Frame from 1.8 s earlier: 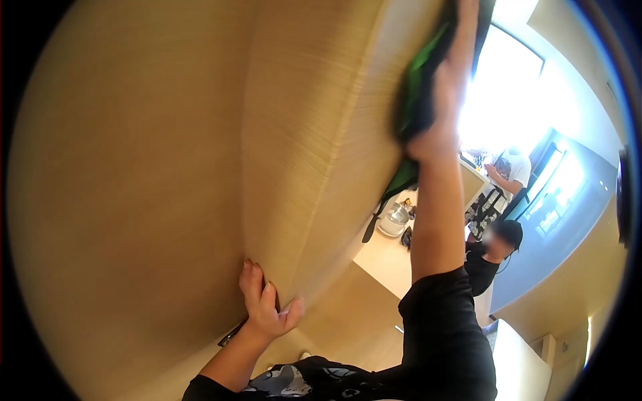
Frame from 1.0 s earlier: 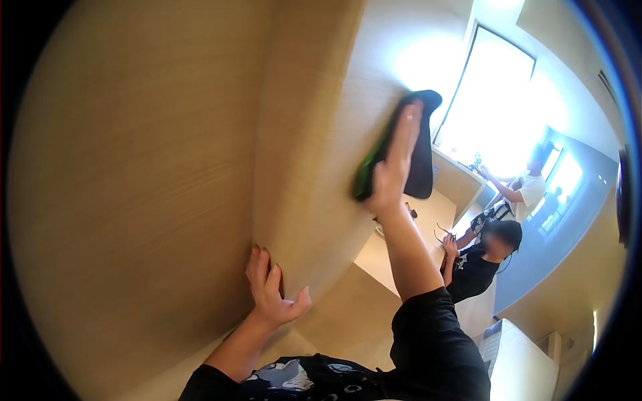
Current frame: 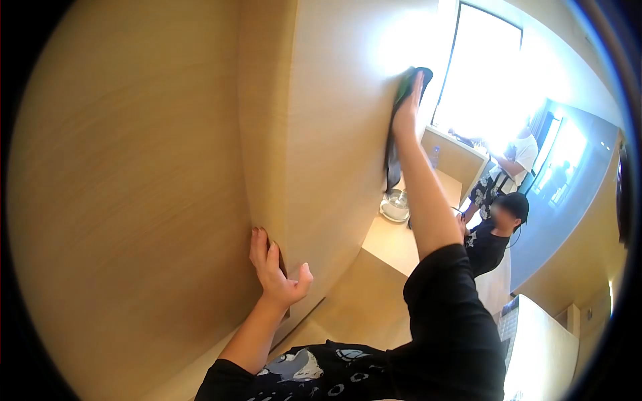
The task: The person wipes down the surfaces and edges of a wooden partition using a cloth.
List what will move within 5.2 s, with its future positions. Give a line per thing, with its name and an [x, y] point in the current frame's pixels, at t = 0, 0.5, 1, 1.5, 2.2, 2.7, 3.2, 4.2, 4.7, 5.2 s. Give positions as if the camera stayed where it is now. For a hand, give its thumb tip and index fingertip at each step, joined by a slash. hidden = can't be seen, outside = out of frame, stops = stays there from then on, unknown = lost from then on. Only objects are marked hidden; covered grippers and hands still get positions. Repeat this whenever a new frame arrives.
green and dark gray cleaning cloth: [403, 115] [340, 33] [411, 79] [380, 163] [325, 197] [381, 152] [358, 168] [360, 236] [339, 264] [325, 280]
left hand: [302, 265]/[272, 240] [291, 254]/[264, 224] [289, 252]/[262, 221] [297, 256]/[253, 216] [275, 279]/[244, 233] [273, 271]/[243, 224] [259, 264]/[229, 230] [281, 256]/[237, 235] [270, 261]/[224, 242] [275, 254]/[232, 232]
right hand: [408, 87]/[419, 70] [306, 22]/outside [410, 21]/[411, 9] [377, 140]/[389, 123] [266, 224]/[290, 168] [381, 120]/[396, 100] [329, 174]/[350, 144] [355, 228]/[366, 218] [352, 247]/[351, 247] [336, 268]/[326, 268]

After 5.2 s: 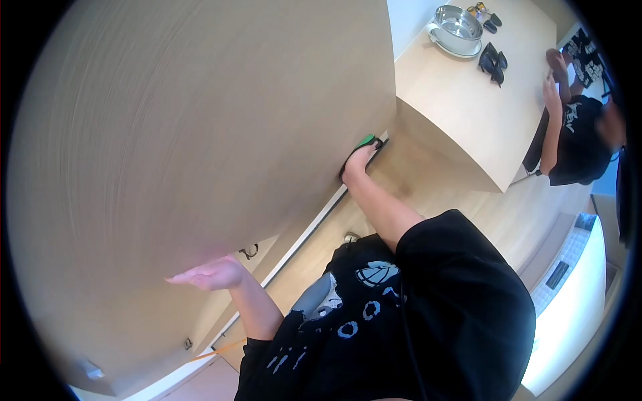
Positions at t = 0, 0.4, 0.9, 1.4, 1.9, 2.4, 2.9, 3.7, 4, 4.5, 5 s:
green and dark gray cleaning cloth: [361, 153] [339, 134] [206, 138] [350, 152] [180, 277] [265, 194] [229, 254] [326, 202] [328, 212] [285, 202] [348, 179]
left hand: [185, 278]/[151, 255] [195, 287]/[159, 263] [184, 297]/[158, 276] [153, 313]/[152, 317] [154, 313]/[153, 313] [156, 315]/[155, 313] stops
right hand: [373, 137]/[363, 132] [313, 134]/[351, 94] unknown

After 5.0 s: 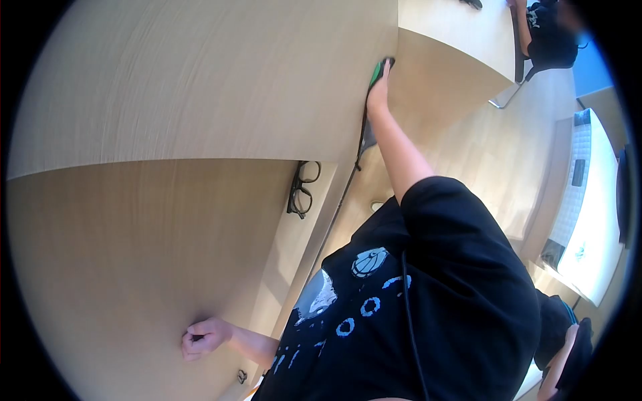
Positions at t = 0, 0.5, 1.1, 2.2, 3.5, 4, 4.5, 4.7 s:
green and dark gray cleaning cloth: [373, 105] [358, 59] [385, 71] [390, 65] [327, 197] [310, 252] [309, 307] [310, 319]
left hand: [183, 329]/[188, 332] [184, 328]/[189, 331] [184, 329]/[186, 331] [180, 313]/[182, 320] [186, 327]/[188, 331] [191, 326]/[191, 331] [319, 325]/[317, 322] [319, 325]/[315, 318]
right hand: [378, 71]/[382, 62] [328, 76]/[351, 19] [395, 32]/[386, 32] [393, 50]/[375, 51] [331, 180]/[335, 173] [302, 215]/[290, 216] [290, 295]/[292, 306] [283, 320]/[292, 330]

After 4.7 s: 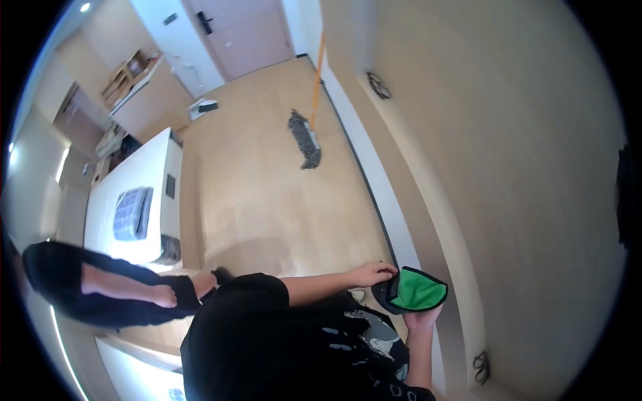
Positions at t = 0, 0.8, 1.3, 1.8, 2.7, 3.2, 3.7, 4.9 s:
green and dark gray cleaning cloth: [411, 291] [437, 303] [449, 275] [453, 342] [450, 345] [459, 311] [464, 301] [460, 292]
left hand: [390, 274]/[396, 272] [426, 305]/[432, 296] [454, 287]/[448, 288] [427, 375]/[433, 368] [414, 317]/[416, 311] [467, 274]/[475, 263] [454, 303]/[469, 294] [443, 292]/[467, 283]
right hand: [442, 285]/[423, 274] [435, 307]/[439, 290] [458, 327]/[448, 317] [453, 340]/[446, 333] [475, 364]/[473, 352] [473, 345]/[482, 343] [454, 320]/[471, 311] [451, 318]/[471, 301]

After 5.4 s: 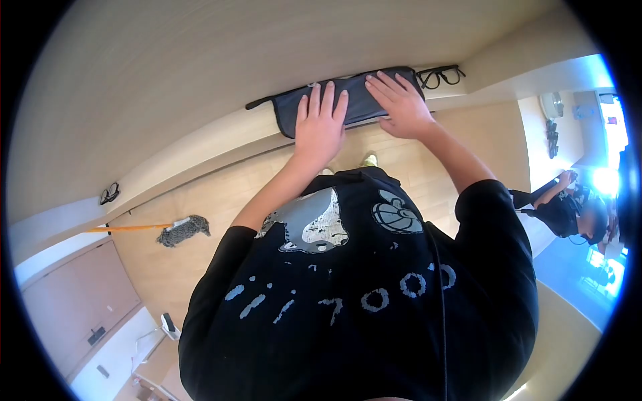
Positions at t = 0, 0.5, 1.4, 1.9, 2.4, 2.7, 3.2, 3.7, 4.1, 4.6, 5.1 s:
green and dark gray cleaning cloth: [349, 100] [335, 111] [367, 115] [347, 122] [345, 123] [356, 119] [382, 114] [365, 124] [309, 138] [387, 114] [296, 140]
left hand: [340, 123]/[345, 95] [317, 142]/[330, 124] [342, 141]/[359, 124] [318, 151]/[333, 131] [324, 150]/[339, 133] [342, 144]/[356, 133] [376, 141]/[392, 131] [233, 137]/[244, 128] [228, 140]/[240, 134] stops
right hand: [383, 117]/[369, 84] [372, 132]/[361, 110] [400, 135]/[392, 114] [377, 145]/[376, 122] [361, 124]/[375, 117] [377, 118]/[387, 118] [404, 112]/[399, 105] [391, 123]/[380, 109] [347, 125]/[337, 111] [408, 115]/[397, 94] [340, 125]/[324, 104]

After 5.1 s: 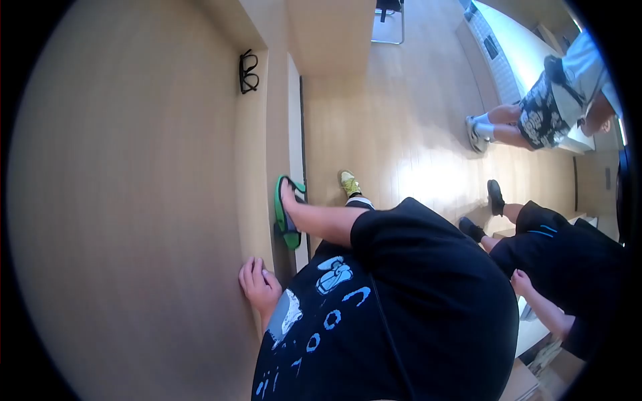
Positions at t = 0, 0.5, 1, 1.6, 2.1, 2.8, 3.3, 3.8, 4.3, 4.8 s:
green and dark gray cleaning cloth: [287, 211] [282, 178] [285, 231] [288, 234] [283, 228] [279, 247] [280, 248] [278, 270] [279, 249] [282, 268]
left hand: [263, 272]/[260, 261] [261, 272]/[258, 260] [265, 272]/[262, 265] [323, 243]/[325, 236] [294, 229]/[287, 227] [271, 261]/[270, 246] [269, 245]/[273, 248] [272, 262]/[272, 274] [271, 248]/[273, 266] [273, 254]/[272, 268]
right hand: [281, 168]/[262, 178] [281, 145]/[258, 158] [282, 200]/[266, 223] [266, 201]/[259, 216] [265, 205]/[263, 221] [270, 213]/[273, 225] [287, 226]/[279, 222] [284, 269]/[276, 268] [250, 266]/[244, 267] [291, 252]/[272, 248]

